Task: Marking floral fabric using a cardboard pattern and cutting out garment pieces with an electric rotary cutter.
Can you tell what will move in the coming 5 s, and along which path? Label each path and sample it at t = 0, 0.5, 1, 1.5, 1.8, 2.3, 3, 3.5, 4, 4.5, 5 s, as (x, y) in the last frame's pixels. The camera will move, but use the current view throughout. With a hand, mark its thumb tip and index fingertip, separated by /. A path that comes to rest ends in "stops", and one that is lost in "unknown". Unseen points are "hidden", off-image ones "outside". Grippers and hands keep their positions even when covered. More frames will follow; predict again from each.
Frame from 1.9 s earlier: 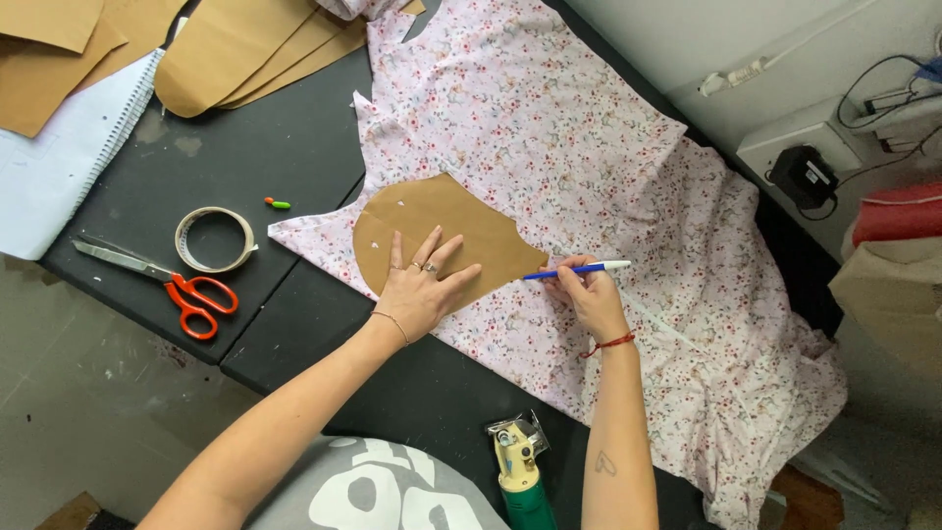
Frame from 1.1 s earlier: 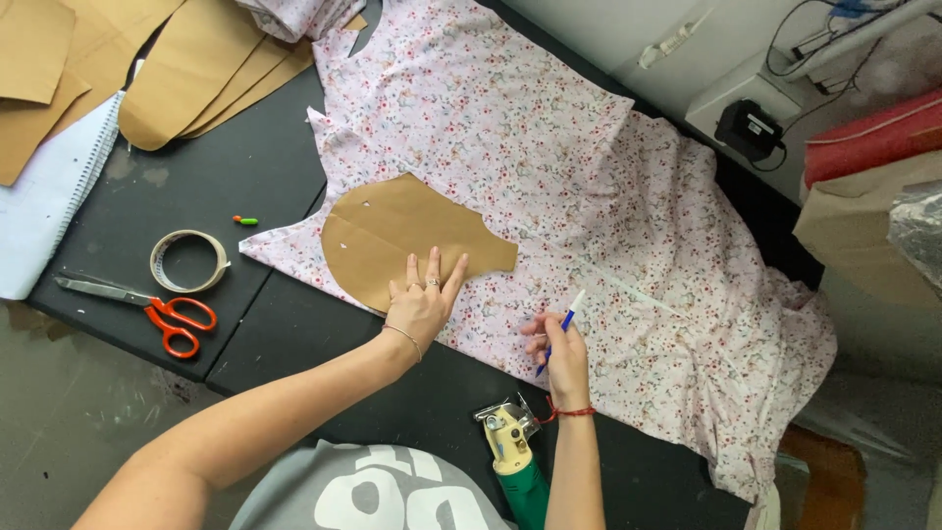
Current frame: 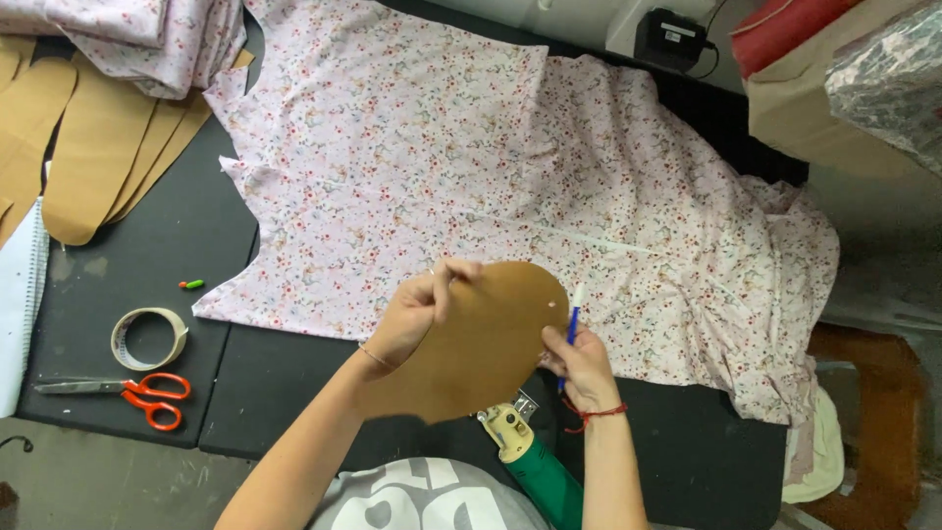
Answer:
brown rounded cardboard pattern: (478, 339) (528, 300) (523, 298) (521, 295) (520, 295) (520, 295) (509, 293) stops
blue and white pen: (570, 336) (617, 311) (609, 309) (607, 309) (606, 309) (611, 308) (432, 279) (461, 287) (532, 230) (609, 262) (613, 323)
left hand: (461, 307)/(436, 313) (431, 342)/(450, 343) (481, 368)/(494, 327) (486, 372)/(496, 325) (485, 378)/(496, 326) (480, 376)/(494, 327) (474, 361)/(489, 335) (471, 360)/(487, 333) (470, 358)/(491, 329) (485, 344)/(490, 331) (542, 333)/(572, 309)
right hand: (543, 330)/(548, 326) (584, 304)/(603, 308) (585, 307)/(608, 302) (588, 302)/(603, 296) (587, 302)/(601, 296) (589, 306)/(606, 299) (417, 294)/(419, 296) (440, 292)/(440, 290) (506, 234)/(508, 238) (589, 250)/(588, 248) (599, 304)/(605, 300)

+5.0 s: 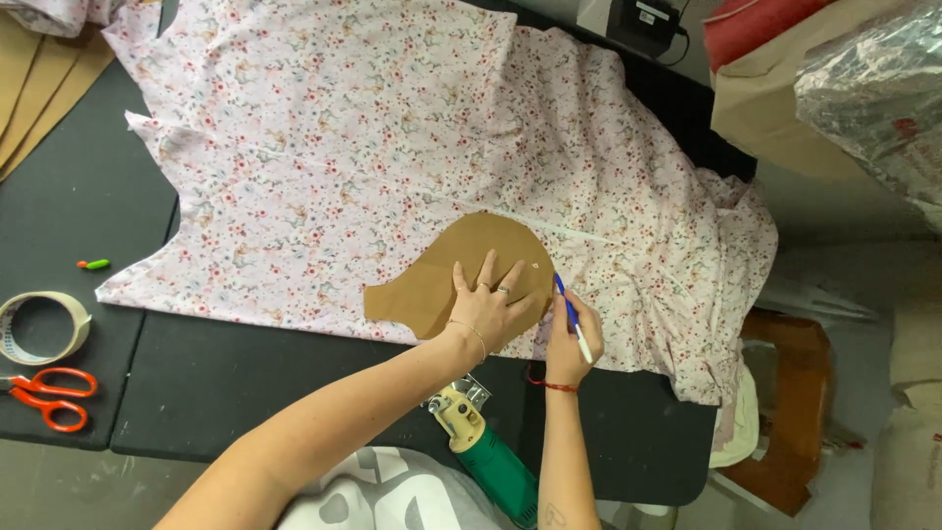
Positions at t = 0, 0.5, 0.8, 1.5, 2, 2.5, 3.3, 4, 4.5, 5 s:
blue and white pen: (573, 317) (526, 386) (560, 348) (552, 371) (423, 317) (471, 339) (574, 383) (572, 420) stops
left hand: (501, 324)/(533, 300) (497, 335)/(537, 297) (501, 326)/(532, 302) (467, 321)/(477, 300) (378, 297)/(389, 296) (377, 300)/(389, 297) (413, 359)/(425, 339) (421, 335)/(408, 331) (417, 333)/(413, 324) (418, 333)/(414, 323)
right hand: (560, 297)/(566, 293) (516, 367)/(519, 360) (551, 336)/(555, 327) (528, 353)/(522, 343) (391, 325)/(385, 319) (438, 343)/(430, 339) (557, 384)/(567, 407) (433, 365)/(438, 341) (436, 340)/(438, 334) (439, 338)/(440, 333)

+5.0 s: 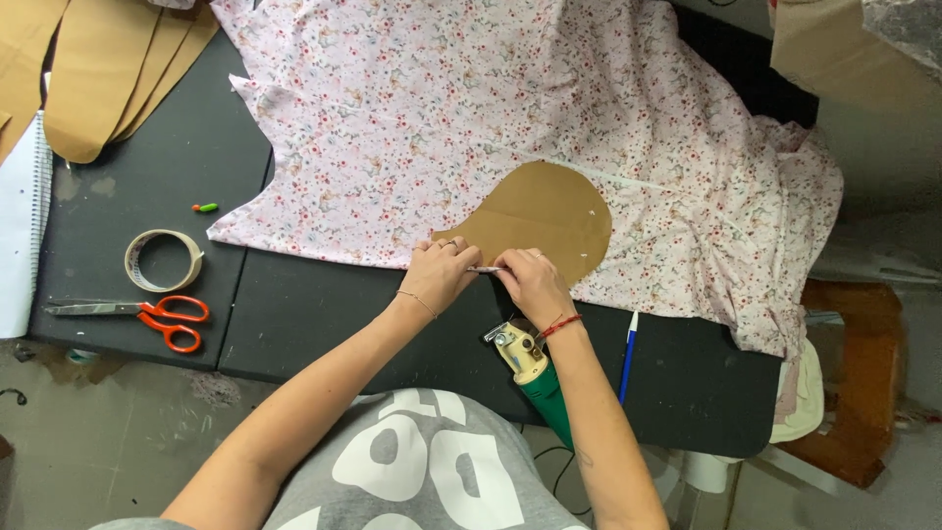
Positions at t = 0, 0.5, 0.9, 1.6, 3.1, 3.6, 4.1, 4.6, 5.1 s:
brown rounded cardboard pattern: (534, 222) (534, 222) (533, 221) outside hidden hidden hidden hidden hidden
green electric rotary cutter: (536, 380) (536, 380) (536, 380) (536, 380) (538, 385) (551, 384) (547, 357) (587, 311) (631, 290)
left hand: (476, 275)/(472, 265) (466, 286)/(464, 285) (459, 296)/(464, 291) outside (462, 371)/(465, 369) (536, 301)/(549, 291) (532, 293)/(539, 289) stops
right hand: (499, 274)/(499, 268) (507, 295)/(512, 293) (574, 263)/(581, 269) outside (523, 414)/(564, 385) (534, 383)/(551, 377) (548, 321)/(555, 333) (573, 264)/(588, 298) (602, 252)/(630, 269)

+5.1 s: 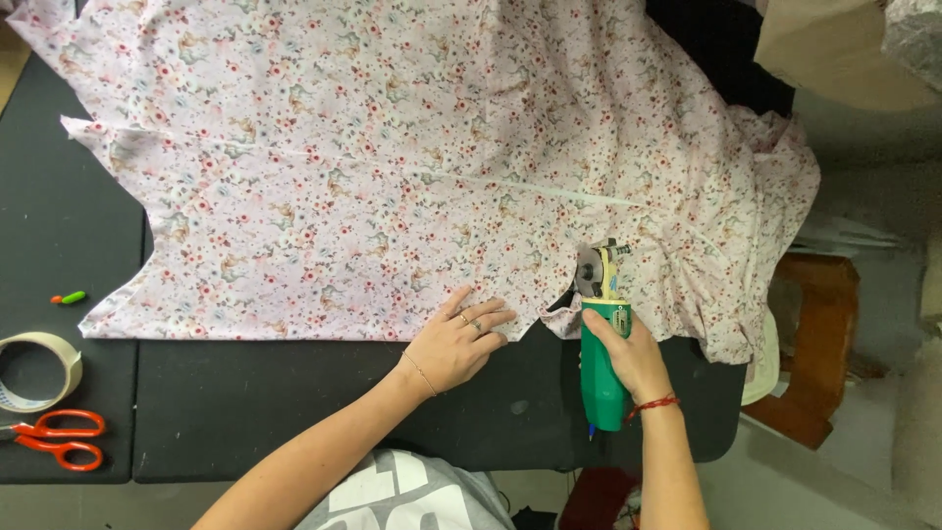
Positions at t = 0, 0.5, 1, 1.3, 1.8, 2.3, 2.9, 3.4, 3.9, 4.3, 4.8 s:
green electric rotary cutter: (603, 333) (626, 271) (622, 211) (603, 187) (564, 169) (635, 260) (588, 368) (563, 356) (506, 351) (493, 397) (470, 405)
left hand: (493, 343)/(502, 340) (495, 340)/(502, 338) (495, 340)/(502, 337) (495, 340)/(501, 334) (493, 339)/(497, 335) (417, 303)/(419, 291) (410, 381)/(422, 363) (380, 380)/(385, 363) (377, 376)/(383, 363) (372, 378)/(383, 360) (378, 376)/(391, 366)
right hand: (571, 308)/(601, 307) (589, 273)/(622, 249) (594, 231)/(601, 204) (580, 217)/(584, 186) (548, 204)/(552, 171) (628, 291)/(620, 247) (601, 394)/(587, 352) (569, 386)/(560, 336) (514, 383)/(509, 320) (494, 415)/(496, 359) (467, 415)/(480, 377)

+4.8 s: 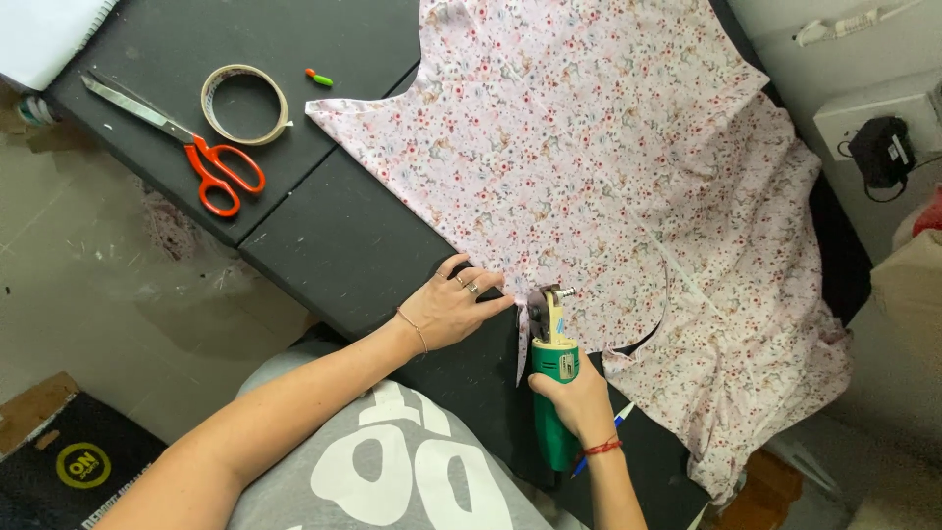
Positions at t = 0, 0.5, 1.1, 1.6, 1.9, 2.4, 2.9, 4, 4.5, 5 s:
green electric rotary cutter: (553, 371) (566, 336) (535, 344) (493, 326) (502, 302) (476, 303) (456, 236) (531, 245) (583, 209) (600, 215)
left hand: (487, 304)/(509, 302) (487, 305)/(504, 299) (471, 251)/(480, 252) (471, 238)/(480, 243) (473, 235)/(479, 242) (518, 189)/(519, 187) (516, 188)/(518, 195) (527, 181)/(526, 182) stops
right hand: (535, 379)/(551, 360) (542, 357)/(565, 321) (511, 355)/(530, 331) (473, 312)/(488, 321) (480, 286)/(496, 297) (462, 280)/(471, 302) (480, 213)/(463, 230) (547, 221)/(529, 238) (594, 172)/(571, 206) (638, 175)/(597, 231)

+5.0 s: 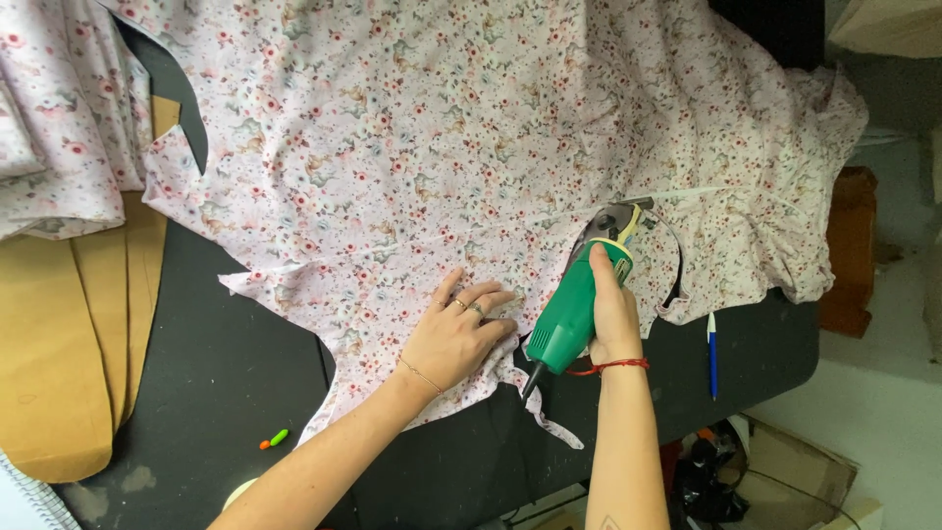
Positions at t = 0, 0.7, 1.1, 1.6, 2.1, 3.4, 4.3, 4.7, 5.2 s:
green electric rotary cutter: (586, 286) (681, 436) (744, 442) (703, 447) (649, 440) (625, 317) (629, 233) (603, 240) (577, 243)
rounded floral fabric piece: (633, 272) (633, 272) (619, 288) (487, 479) (164, 486) (151, 446) stops
left hand: (510, 327)/(511, 325) (561, 364)/(566, 349) (572, 338)/(563, 323) outside/(510, 511) outside (562, 338)/(568, 327) (557, 331)/(561, 322) stops
right hand: (590, 243)/(588, 279) (677, 442)/(656, 420) (739, 450)/(717, 428) (693, 452)/(676, 439) (637, 445)/(635, 422) (591, 330)/(612, 306) (640, 271)/(611, 222) (612, 279)/(595, 236) (573, 285)/(571, 236)

